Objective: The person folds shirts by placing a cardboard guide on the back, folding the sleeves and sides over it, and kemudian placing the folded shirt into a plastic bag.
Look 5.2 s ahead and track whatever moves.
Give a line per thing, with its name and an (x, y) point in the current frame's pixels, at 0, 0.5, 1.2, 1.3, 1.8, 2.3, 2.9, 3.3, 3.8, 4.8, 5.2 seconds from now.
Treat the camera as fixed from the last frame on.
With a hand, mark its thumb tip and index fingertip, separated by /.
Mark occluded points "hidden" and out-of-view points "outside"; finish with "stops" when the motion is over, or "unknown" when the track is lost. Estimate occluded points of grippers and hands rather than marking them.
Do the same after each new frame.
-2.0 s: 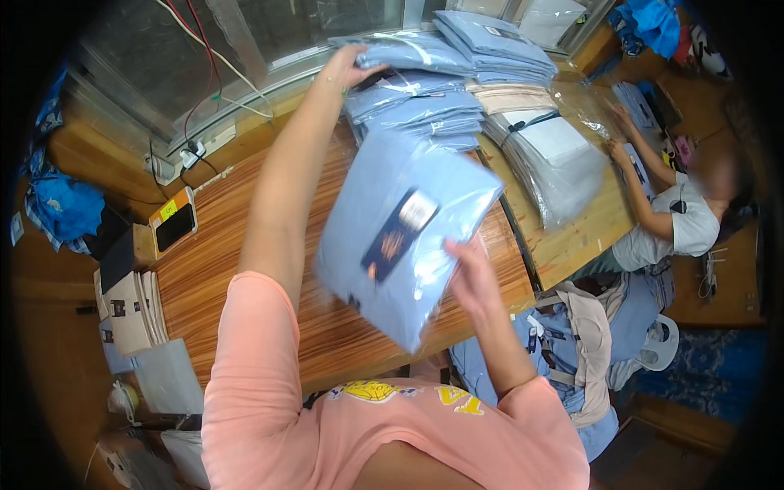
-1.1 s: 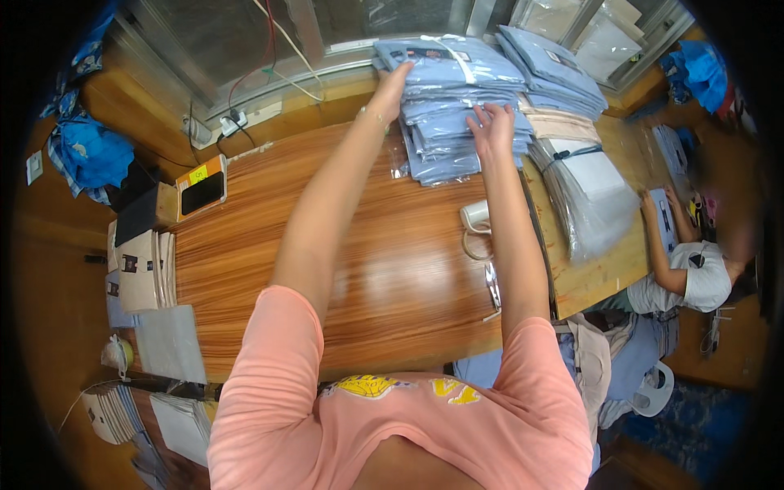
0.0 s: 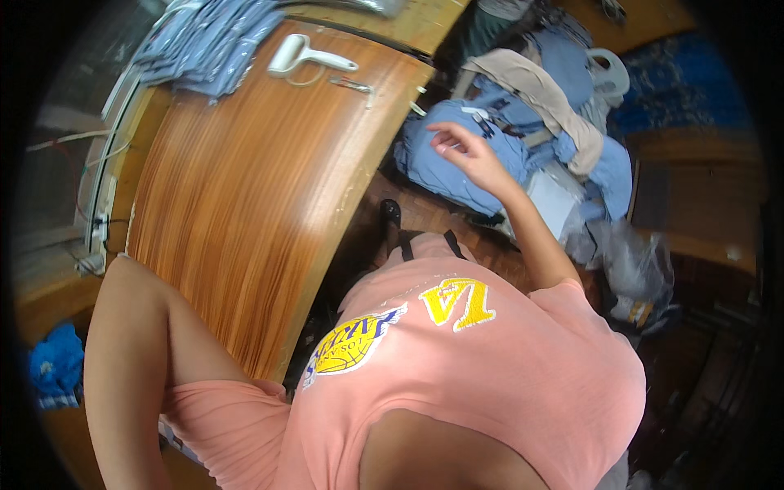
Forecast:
light blue long-sleeved shirt: (463, 159) (463, 159) (475, 159) (480, 156) (624, 84) (490, 192) (459, 140) (177, 28) (209, 253) (208, 263) (212, 266)
right hand: (442, 148)/(432, 129) (502, 180)/(500, 175) (510, 181)/(510, 175) (520, 177)/(520, 173) (676, 155)/(681, 160) (537, 198)/(533, 191) (568, 6)/outside unknown

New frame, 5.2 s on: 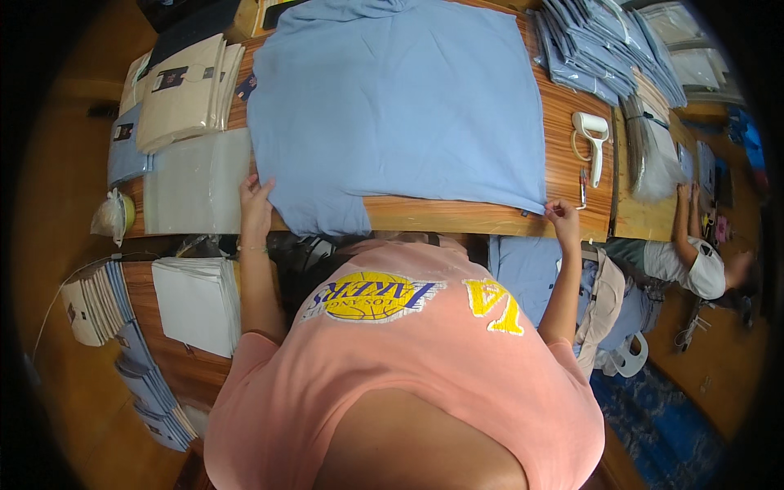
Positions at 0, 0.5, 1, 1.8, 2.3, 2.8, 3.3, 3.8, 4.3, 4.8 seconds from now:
light blue long-sleeved shirt: (398, 108) (397, 116) (399, 127) (396, 128) (399, 126) (393, 120) (394, 113) (397, 110) (401, 114) (394, 119)
left hand: (270, 181)/(260, 172) (267, 181)/(270, 177) (262, 193)/(260, 195) (256, 202)/(250, 198) (277, 99)/(269, 88) (261, 49)/(256, 56) (276, 37)/(267, 40) (323, 55)/(322, 42) (301, 112)/(295, 92) (304, 140)/(300, 119)
right hand: (546, 211)/(547, 208) (536, 128)/(540, 131) (549, 147)/(555, 154) (545, 224)/(548, 216) (527, 118)/(532, 109) (518, 33)/(524, 38) (523, 22)/(527, 29) (508, 44)/(520, 32) (508, 126)/(523, 108) (519, 181)/(541, 166)

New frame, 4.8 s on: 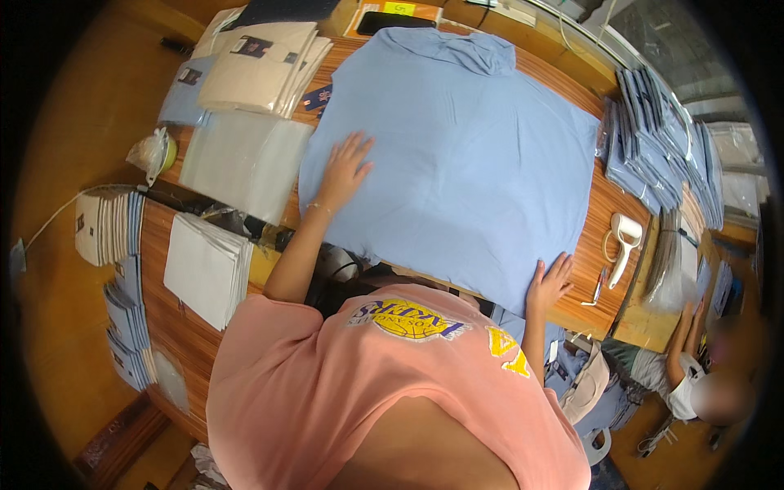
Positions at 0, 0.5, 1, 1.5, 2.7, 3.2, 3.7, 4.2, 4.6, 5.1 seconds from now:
tan cardboard folding guide: hidden hidden hidden hidden hidden hidden (197, 246) (438, 180) (406, 133) (393, 141)
left hand: (362, 156)/(366, 135) (282, 133)/(285, 122) (380, 121)/(378, 117) (339, 191)/(344, 191) (217, 180)/(186, 179) (238, 245)/(211, 237) (175, 252)/(178, 239) (323, 153)/(321, 134) (346, 161)/(334, 129) (373, 184)/(371, 157)
right hand: (544, 262)/(568, 255) (560, 183)/(579, 173) (591, 271)/(608, 271) (598, 278)/(607, 281) (549, 229)/(572, 212) (493, 192)/(498, 170) (422, 195)/(421, 165) (484, 194)/(486, 178) (440, 153)/(446, 141) (439, 163)/(455, 142)

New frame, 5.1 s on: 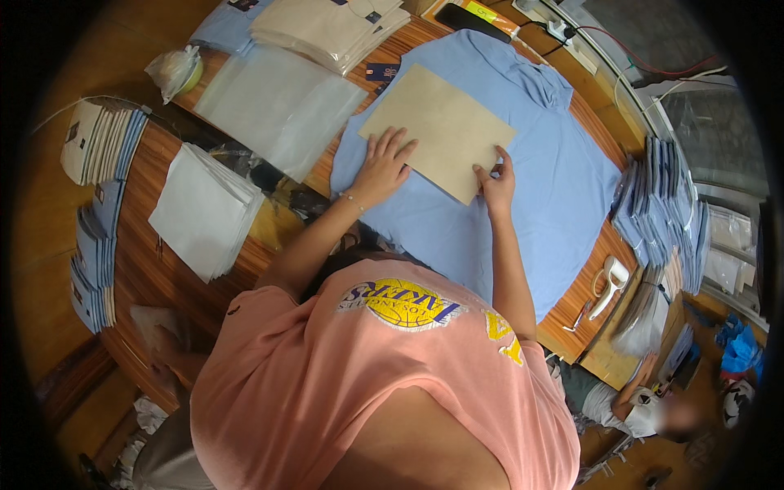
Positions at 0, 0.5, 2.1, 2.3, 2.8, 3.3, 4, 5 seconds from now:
light blue long-sleeved shirt: (490, 190) (490, 190) (518, 168) (524, 170) (522, 167) (501, 188) (488, 191) (491, 190)
tan cardboard folding guide: (437, 132) (439, 133) (414, 128) stops
left hand: (408, 168)/(415, 142) (406, 164)/(412, 140) (469, 152)/(476, 140) (477, 153)/(477, 143) (472, 149)/(473, 145) (455, 147)/(455, 138) (402, 133)/(393, 123) (386, 137)/(404, 153)
right hand: (477, 168)/(495, 152) (479, 168)/(492, 152) (578, 260)/(579, 258) (581, 248)/(581, 252) (549, 249)/(565, 239) (530, 236)/(538, 226) (507, 171)/(518, 161) (543, 243)/(545, 232)

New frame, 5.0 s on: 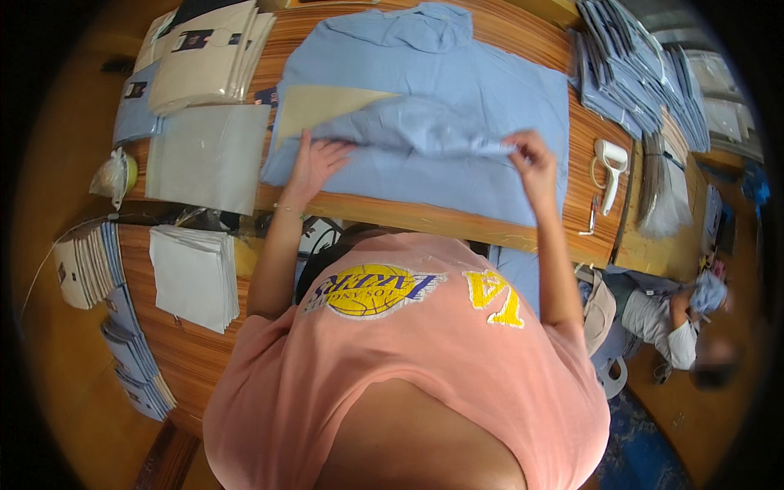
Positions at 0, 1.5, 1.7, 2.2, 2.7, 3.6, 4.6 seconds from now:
light blue long-sleeved shirt: (423, 129) (444, 122) (444, 122) (435, 150) (444, 153) (416, 157) (428, 149)
left hand: (307, 130)/(336, 134) (355, 18)/(345, 18) (335, 34)/(331, 27) (391, 171)/(394, 156) (424, 165)/(442, 144) (270, 80)/(270, 71) (353, 130)/(342, 130)
right hand: (509, 157)/(504, 145) (560, 96)/(555, 86) (582, 125)/(583, 114) (566, 206)/(556, 191) (564, 154)/(570, 146) (339, 108)/(325, 104) (487, 132)/(488, 128)

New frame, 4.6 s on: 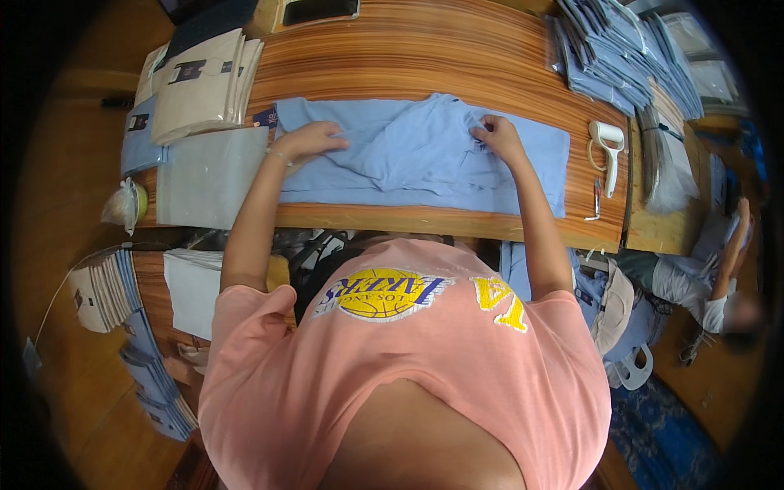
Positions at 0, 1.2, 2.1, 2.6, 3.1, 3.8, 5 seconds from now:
left hand: (348, 144)/(339, 145) (273, 107)/(280, 99) (309, 137)/(310, 125) (305, 160)/(301, 148) (305, 169)/(297, 162) (343, 123)/(336, 114) (289, 116)/(273, 102)
right hand: (478, 129)/(479, 125) (517, 134)/(517, 118) unknown

